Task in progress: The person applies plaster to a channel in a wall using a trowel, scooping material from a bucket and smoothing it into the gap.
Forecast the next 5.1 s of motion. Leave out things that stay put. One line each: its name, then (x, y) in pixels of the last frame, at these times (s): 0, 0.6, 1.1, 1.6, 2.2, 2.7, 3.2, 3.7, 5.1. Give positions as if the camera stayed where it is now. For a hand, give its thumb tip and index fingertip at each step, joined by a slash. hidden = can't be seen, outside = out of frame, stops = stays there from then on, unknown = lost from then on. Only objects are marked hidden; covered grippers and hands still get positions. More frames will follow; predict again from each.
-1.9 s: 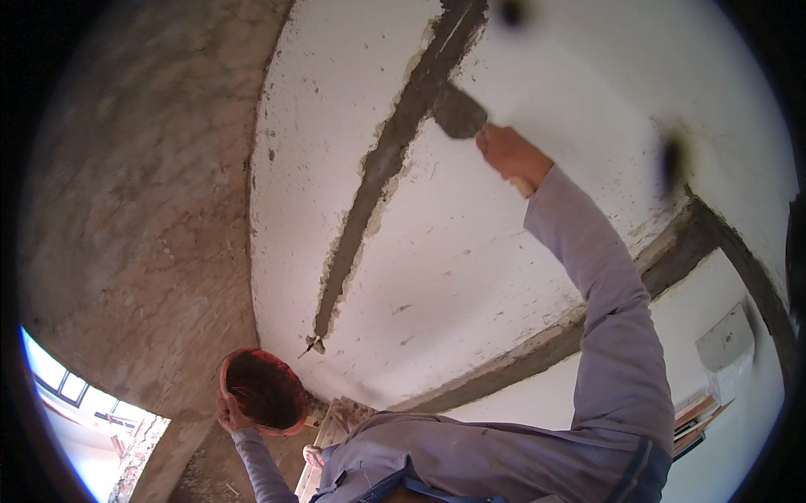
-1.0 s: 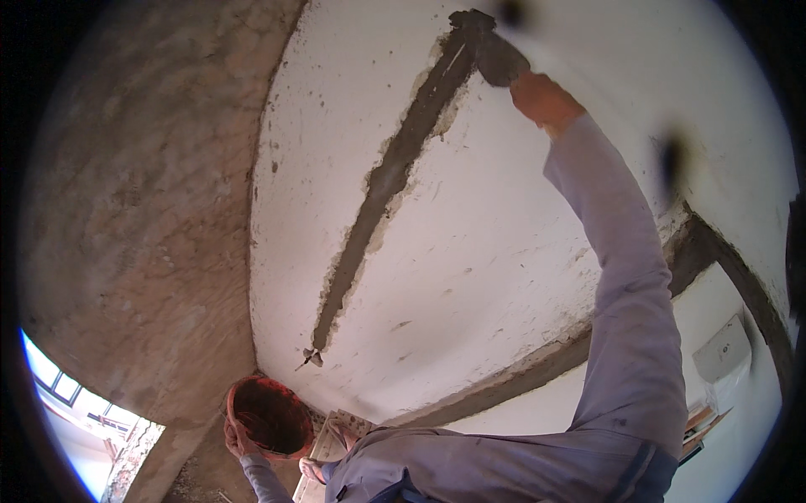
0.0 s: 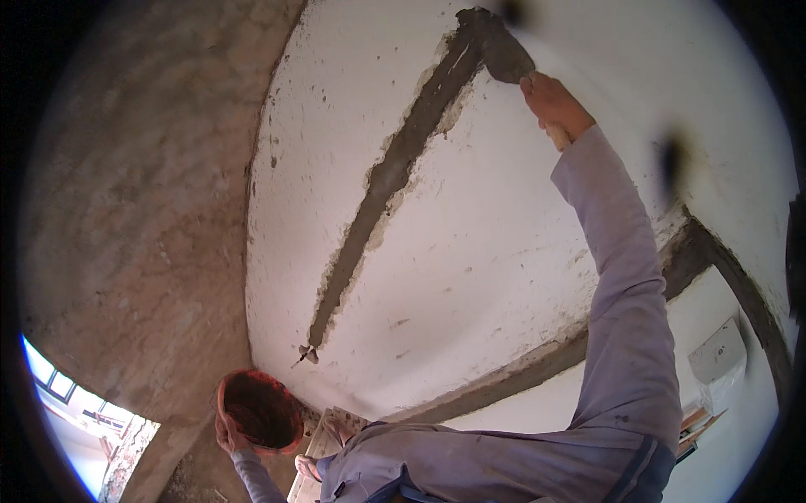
metal trowel with wooden handle: (506, 59) (471, 89) (489, 81) (355, 298) (298, 357) (283, 346) (336, 324) (281, 380) (262, 365)
orange plaster bucket: (261, 411) (258, 419) (254, 462) (247, 411) (211, 350) (207, 342) (180, 356) (207, 356) (228, 335)
left hand: (223, 418)/(225, 412) (231, 425)/(221, 419) (230, 459)/(223, 456) (207, 432)/(205, 418) (168, 398)/(157, 383) (168, 396)/(151, 370) (155, 411)/(127, 383) (190, 400)/(160, 368) (222, 389)/(176, 368)
right hand: (518, 83)/(528, 98) (492, 116)/(494, 120) (497, 120)/(494, 117) (396, 301)/(394, 321) (356, 363)/(358, 364) (327, 361)/(322, 346) (377, 341)/(366, 324) (337, 371)/(315, 356) (329, 376)/(319, 362)

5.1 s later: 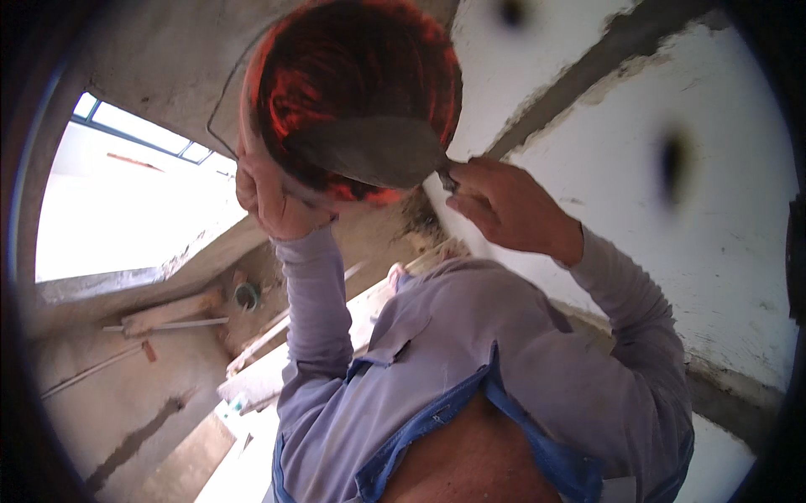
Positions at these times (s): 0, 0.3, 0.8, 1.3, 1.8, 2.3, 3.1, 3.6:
metal trowel with wooden handle: (387, 151) (561, 46) hidden hidden hidden hidden hidden hidden
orange plaster bucket: (350, 98) (365, 114) (394, 159) (376, 156) (391, 157) (380, 171) (382, 172) (393, 179)
left hand: (311, 157)/(267, 122) (346, 159)/(299, 134) (327, 161)/(343, 153) (314, 165)/(329, 162) (329, 162)/(342, 151) (325, 173)/(334, 179) (330, 167)/(340, 172) (343, 170)/(349, 179)
right hand: (460, 201)/(459, 178) (607, 142)/(613, 111) unknown

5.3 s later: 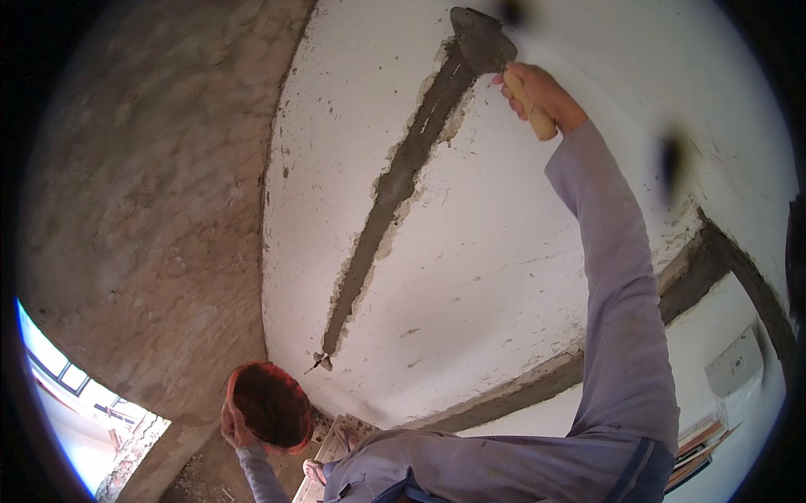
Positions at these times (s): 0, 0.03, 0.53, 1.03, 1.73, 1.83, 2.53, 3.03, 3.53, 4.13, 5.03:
metal trowel with wooden handle: (486, 48) (487, 43) (437, 163) (450, 147) (410, 227) (398, 267) (489, 114) (542, 78) (505, 121) (512, 87) (443, 124)
orange plaster bucket: (270, 407) (272, 405) (277, 414) (267, 413) (267, 409) (268, 418) (267, 415) (293, 393) (300, 380) (304, 386) (296, 395)
left hand: (233, 408)/(239, 417) (234, 406)/(241, 416) (236, 416)/(243, 415) (227, 415)/(230, 406) (222, 411)/(226, 402) (219, 423)/(224, 415) (223, 425)/(226, 420) (254, 396)/(258, 390) (262, 379)/(266, 373) (265, 382)/(272, 381) (259, 397)/(262, 388)
right hand: (508, 66)/(497, 85) (509, 61)/(498, 81) (453, 187)/(449, 201) (469, 177)/(465, 191) (421, 247)/(424, 268) (409, 285)/(411, 301) (495, 150)/(489, 166) (553, 112)/(558, 130) (521, 162)/(534, 175) (523, 127)/(533, 144) (468, 137)/(485, 145)

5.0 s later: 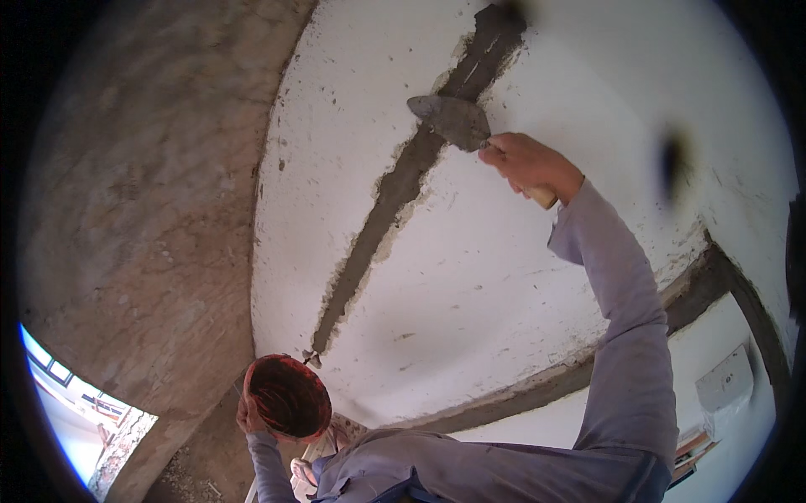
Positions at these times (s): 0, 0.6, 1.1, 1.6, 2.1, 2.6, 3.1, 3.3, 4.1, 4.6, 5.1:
metal trowel with wooden handle: (460, 123) (380, 240) (309, 352) (255, 322) (229, 344) (240, 369) (219, 409) (230, 363) (227, 412) (228, 425) (265, 394)
orange plaster bucket: (287, 397) (284, 397) (239, 332) (207, 344) (210, 365) (231, 375) (226, 396) (211, 397) (230, 400) (219, 393) (225, 371)
left hand: (249, 399)/(252, 390) (243, 395)/(247, 381) (165, 358)/(176, 335) (158, 322)/(156, 308) (174, 323)/(167, 309) (193, 343)/(186, 316) (179, 389)/(167, 357) (157, 392)/(145, 361) (172, 438)/(152, 391) (213, 493)/(151, 451) (196, 466)/(169, 409)
right hand: (486, 140)/(502, 150) (416, 269)/(423, 280) (363, 367)/(356, 379) (322, 305)/(292, 290) (265, 324)/(246, 313) (284, 378)/(279, 372) (282, 382)/(252, 379) (300, 347)/(268, 337) (303, 406)/(268, 392) (319, 436)/(279, 410) (357, 426)/(330, 392)

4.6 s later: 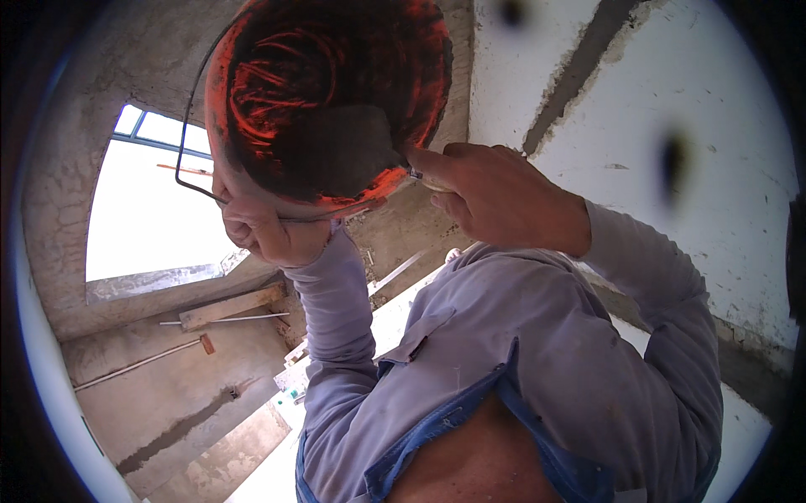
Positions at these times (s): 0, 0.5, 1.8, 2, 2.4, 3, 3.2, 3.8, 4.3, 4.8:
metal trowel with wooden handle: (348, 148) (399, 118) hidden hidden hidden hidden hidden hidden hidden hidden
orange plaster bucket: (327, 96) (363, 90) (457, 165) (457, 165) (454, 162) (440, 166) (440, 164) (457, 165) (463, 169) (453, 177)
left hand: (261, 195)/(230, 151) (281, 178)/(292, 129) (413, 157)/(415, 150) (413, 156)/(416, 166) (410, 151)/(412, 171) (395, 160)/(402, 166) (395, 156)/(401, 170) (417, 153)/(413, 171) (422, 155)/(426, 165) (411, 164)/(417, 167)
right hand: (450, 195)/(416, 148) (495, 196)/(483, 142) unknown

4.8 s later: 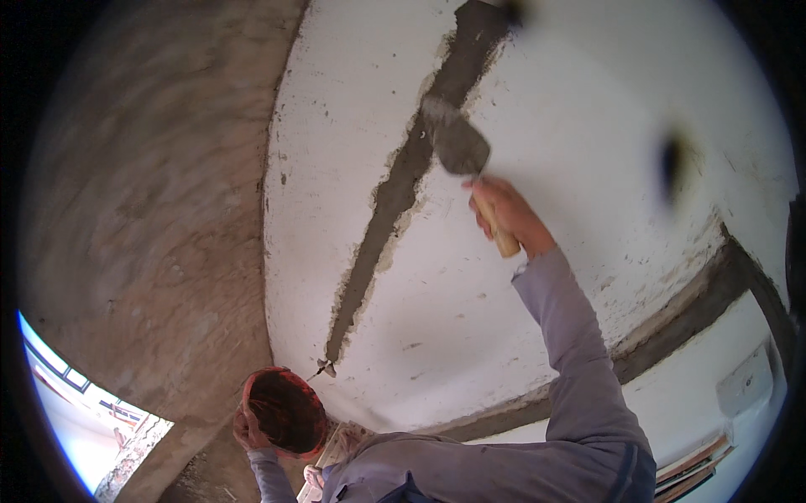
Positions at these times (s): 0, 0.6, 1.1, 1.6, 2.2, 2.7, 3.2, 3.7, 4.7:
metal trowel with wooden handle: (461, 145) (457, 127) (415, 251) (286, 354) (286, 369) (271, 368) (271, 375) (247, 413) (442, 201)
orange plaster bucket: (285, 412) (277, 421) (270, 423) (269, 363) (259, 374) (245, 384) (240, 384) (243, 395) (258, 431)
left hand: (246, 411)/(251, 411) (240, 419)/(242, 414) (226, 423)/(231, 413) (193, 354)/(206, 343) (184, 360)/(194, 345) (176, 373)/(180, 353) (178, 373)/(185, 363) (181, 402)/(191, 396) (218, 441)/(219, 429)
right hand: (479, 180)/(466, 190) (477, 158)/(467, 172) (432, 303)/(429, 306) (349, 356)/(328, 341) (339, 353)/(312, 340) (316, 355)/(304, 345) (306, 358)/(293, 348) (304, 393)/(277, 387) (466, 268)/(452, 248)

